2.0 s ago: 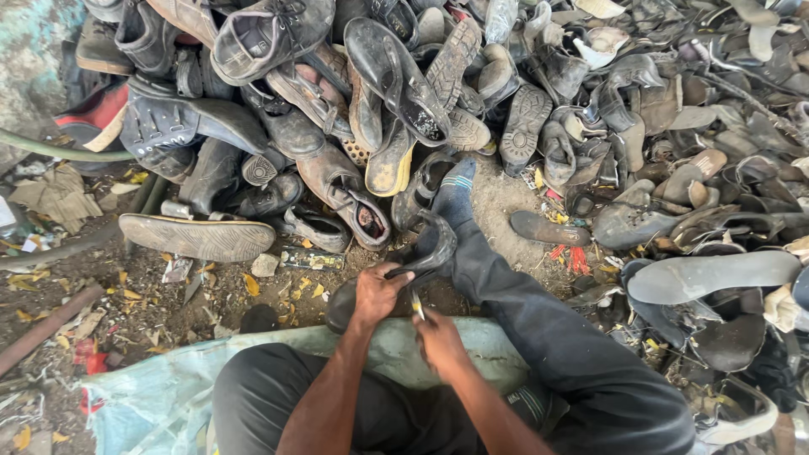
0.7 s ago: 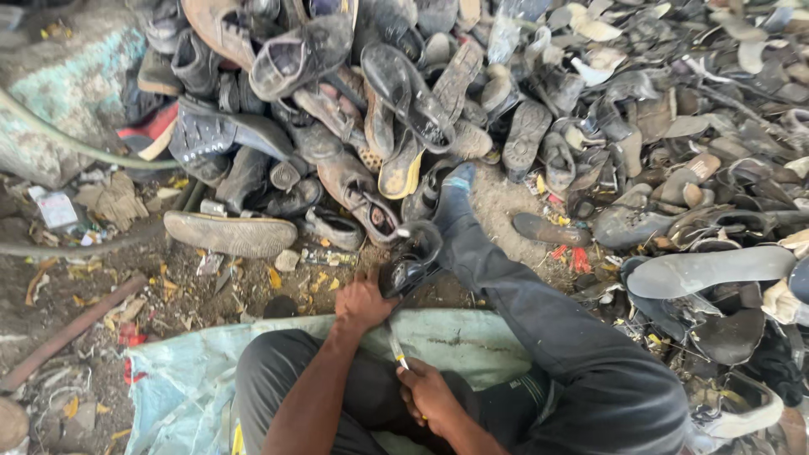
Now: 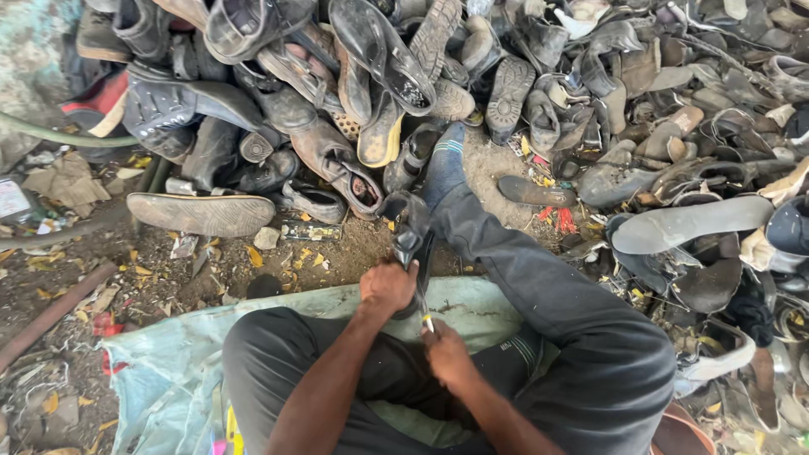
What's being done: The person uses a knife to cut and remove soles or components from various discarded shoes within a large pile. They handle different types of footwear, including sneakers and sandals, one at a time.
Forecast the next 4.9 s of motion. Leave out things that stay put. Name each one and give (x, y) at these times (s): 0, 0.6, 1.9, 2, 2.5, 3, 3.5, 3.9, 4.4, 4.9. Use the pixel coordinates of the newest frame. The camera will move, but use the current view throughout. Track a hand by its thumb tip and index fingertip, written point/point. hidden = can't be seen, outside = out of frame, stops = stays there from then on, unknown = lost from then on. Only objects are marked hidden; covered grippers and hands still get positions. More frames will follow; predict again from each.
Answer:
knife with yellow handle: (426, 318) (422, 311) (424, 311) (421, 312) (443, 273) (432, 248) (437, 255) (431, 259) (424, 241) (421, 260)
black leather shoe upper: (407, 227) (406, 228) (394, 256) (392, 252) (392, 256) (386, 240) (389, 246) (385, 245) (382, 243) (387, 250)
left hand: (416, 262)/(396, 278) (412, 259)/(395, 276) (401, 258)/(402, 281) (399, 260)/(403, 281) (387, 264)/(379, 223) (397, 233)/(396, 224) (407, 234)/(406, 222) (403, 231)/(363, 208) (400, 230)/(384, 202) (398, 228)/(385, 207)
right hand: (425, 329)/(422, 333) (425, 328)/(420, 329) (412, 332)/(411, 337) (410, 330)/(412, 328) (445, 299)/(449, 283) (434, 262)/(439, 250) (443, 280)/(447, 267) (437, 277)/(440, 262) (427, 247)/(423, 237) (426, 272)/(425, 255)

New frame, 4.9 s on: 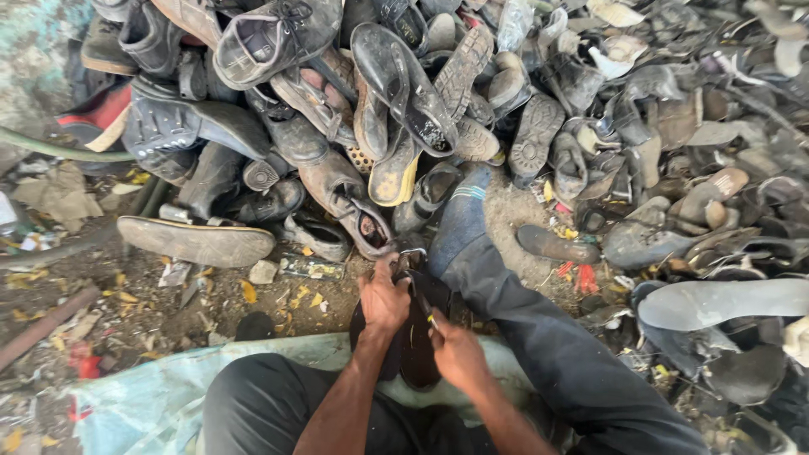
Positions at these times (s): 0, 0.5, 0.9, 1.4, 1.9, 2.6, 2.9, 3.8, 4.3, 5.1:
knife with yellow handle: (429, 316) (423, 354) (429, 313) (419, 335) (407, 372) (417, 395) (455, 371) (440, 400) (439, 395) (446, 370)
black leather shoe upper: (392, 303) (404, 307) (398, 308) (392, 308) (378, 314) (354, 297) (316, 263) (378, 292) (318, 199) hidden
left hand: (405, 279)/(393, 255) (404, 280)/(394, 253) (402, 280)/(392, 256) (390, 276)/(380, 249) (382, 274)/(372, 248) (333, 255)/(312, 239) (325, 268)/(323, 257) (420, 313)/(398, 291) (306, 209)/(288, 194) (394, 343)/(375, 336)
right hand: (433, 331)/(433, 310) (433, 373)/(429, 347) (431, 319)/(430, 300) (420, 344)/(415, 326) (417, 384)/(415, 359) (435, 403)/(428, 381) (462, 377)/(465, 350) (439, 396)/(434, 370) (438, 395)/(429, 369) (436, 365)/(445, 359)

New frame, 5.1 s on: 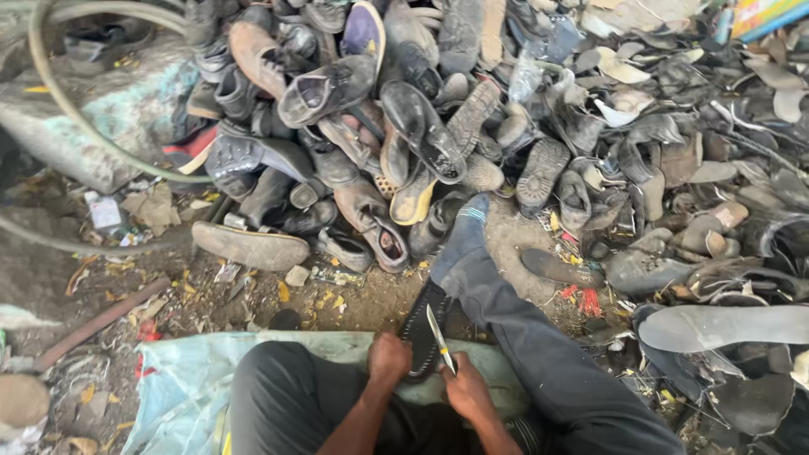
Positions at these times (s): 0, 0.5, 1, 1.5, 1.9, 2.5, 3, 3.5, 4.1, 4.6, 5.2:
knife with yellow handle: (441, 341) (460, 327) (434, 328) (430, 336) (421, 330) (398, 316) stops
black stitched shoe sole: (423, 331) (389, 343) (54, 424) stops
tan ribbed shoe sole: (250, 246) (250, 246) (250, 246) (244, 245) (382, 284) (394, 298) (386, 272) (396, 274) (386, 275) (347, 266) (325, 254)
brown inner sole layer: hidden hidden hidden hidden hidden hidden hidden hidden (402, 292) (357, 313) (393, 339)
left hand: (406, 343)/(390, 336) (352, 356)/(356, 338) (224, 329)/(226, 309) (295, 237)/(296, 227) (394, 292)/(376, 284) (412, 332)/(380, 271) (382, 292)/(382, 263) (380, 286)/(401, 286) (350, 255)/(361, 267) (329, 247)/(331, 263) (274, 243)/(278, 254)
right hand: (441, 361)/(449, 358) (456, 359)/(458, 352) (434, 362)/(439, 355) (436, 364)/(446, 353) (437, 354)/(449, 338) (412, 297)/(403, 278) (392, 277)/(399, 257) (401, 279)/(414, 261) (399, 298)/(419, 269) (361, 330)/(364, 339) (405, 365)/(405, 377)

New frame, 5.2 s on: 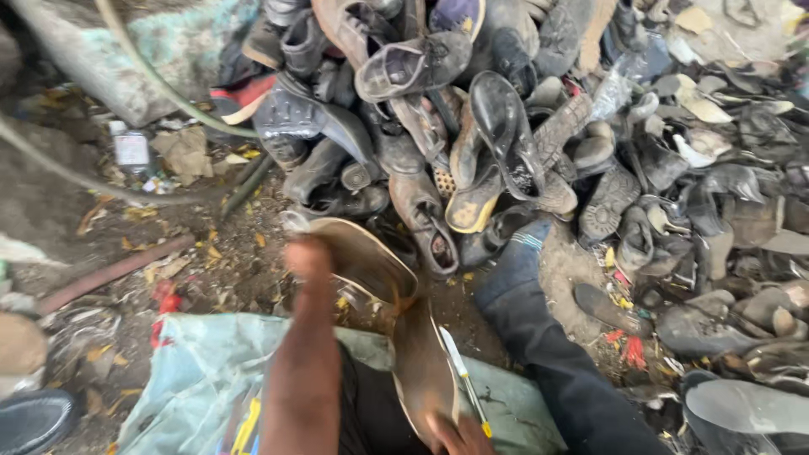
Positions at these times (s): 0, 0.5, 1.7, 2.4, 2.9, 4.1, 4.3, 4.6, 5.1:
knife with yellow handle: (464, 379) (464, 379) (464, 379) (464, 379) (552, 409) (528, 381) (518, 360) (504, 347) (504, 364)
brown inner sole layer: (423, 370) (460, 353) (518, 386) hidden hidden hidden hidden hidden hidden
small dusty grey shoe: (389, 238) (389, 238) (389, 238) (383, 254) (416, 300) (446, 308) stops
left hand: (302, 232)/(303, 243) (281, 232)/(290, 240) (420, 303)/(418, 301) (398, 281)/(388, 275) (410, 345)/(401, 327) (446, 330)/(442, 319) (448, 330)/(446, 317) (449, 330)/(445, 314) (451, 319)/(442, 314)
right hand: (436, 404)/(431, 415) (513, 398)/(502, 387) (527, 385)/(534, 366) (483, 410)/(488, 399) (523, 412)/(516, 396) (491, 377)/(496, 359) (480, 353)/(482, 337) (475, 359)/(480, 337) (470, 351)/(469, 342)

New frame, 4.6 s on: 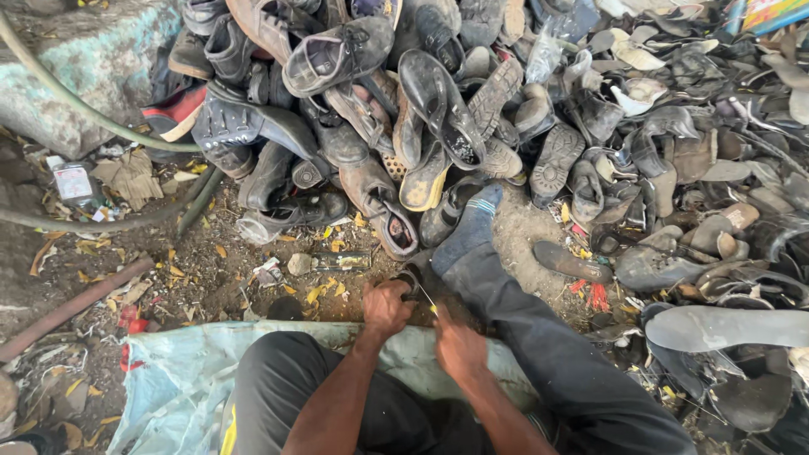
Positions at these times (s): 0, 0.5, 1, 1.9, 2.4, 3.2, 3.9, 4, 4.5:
knife with yellow handle: (430, 303) (432, 316) (422, 323) (397, 342) (394, 350) (437, 368) (454, 383) (451, 393) (450, 394)
small dusty grey shoe: (404, 282) (404, 284) (400, 283) (409, 287) (408, 299) (432, 312) (447, 313) stops
left hand: (413, 304)/(407, 290) (412, 294)/(405, 290) (408, 290)/(403, 289) (404, 288)/(401, 286) (409, 293)/(407, 286) (433, 309)/(431, 307) (450, 341)/(444, 337) (451, 338)/(446, 337) (453, 333)/(453, 331)
right hand: (438, 326)/(441, 306) (433, 321)/(432, 312) (427, 335)/(418, 332) (393, 348)/(391, 346) (393, 354)/(394, 349) (440, 386)/(439, 377) (447, 388)/(450, 373) (447, 412)/(448, 404) (444, 420)/(449, 406)

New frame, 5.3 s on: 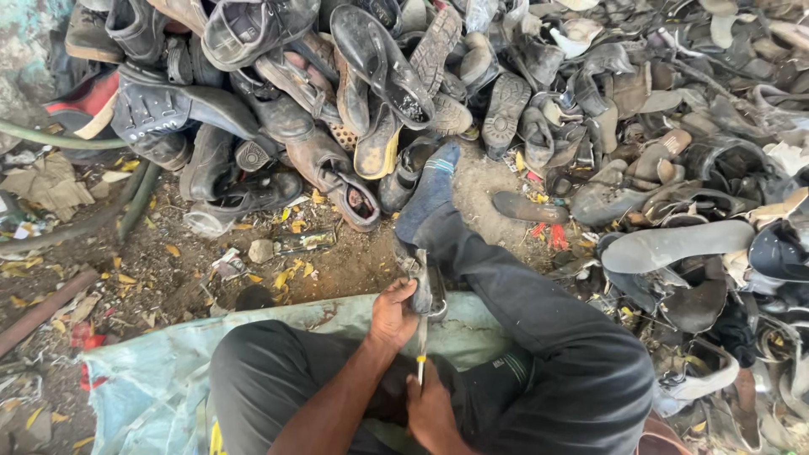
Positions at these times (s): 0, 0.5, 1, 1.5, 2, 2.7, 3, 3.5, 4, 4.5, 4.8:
knife with yellow handle: (421, 350) (421, 342) (421, 358) (443, 334) (424, 303) (405, 326) (415, 298) (395, 300) (398, 304) (419, 294) (422, 295)
small dusty grey shoe: (425, 286) (423, 281) (421, 288) (388, 283) (361, 284) (357, 279) (353, 278) (348, 278) (358, 272) (378, 246) (377, 248)
left hand: (412, 283)/(412, 281) (418, 287)/(421, 282) (404, 321)/(421, 308) (414, 315)/(425, 302) (408, 271)/(403, 261) (397, 261)/(393, 255) (396, 262)/(393, 254) (385, 257)/(381, 250) (380, 252)/(375, 244) (401, 262)/(386, 253) (398, 267)/(393, 262)
right hand: (409, 373)/(419, 358) (409, 348)/(409, 341) (414, 387)/(412, 382) (436, 348)/(436, 348) (432, 317)/(431, 305) (407, 339)/(409, 328) (421, 318)/(424, 316) (398, 318)/(402, 316) (403, 329)/(405, 321) (427, 323)/(420, 320) (431, 322)/(431, 309)

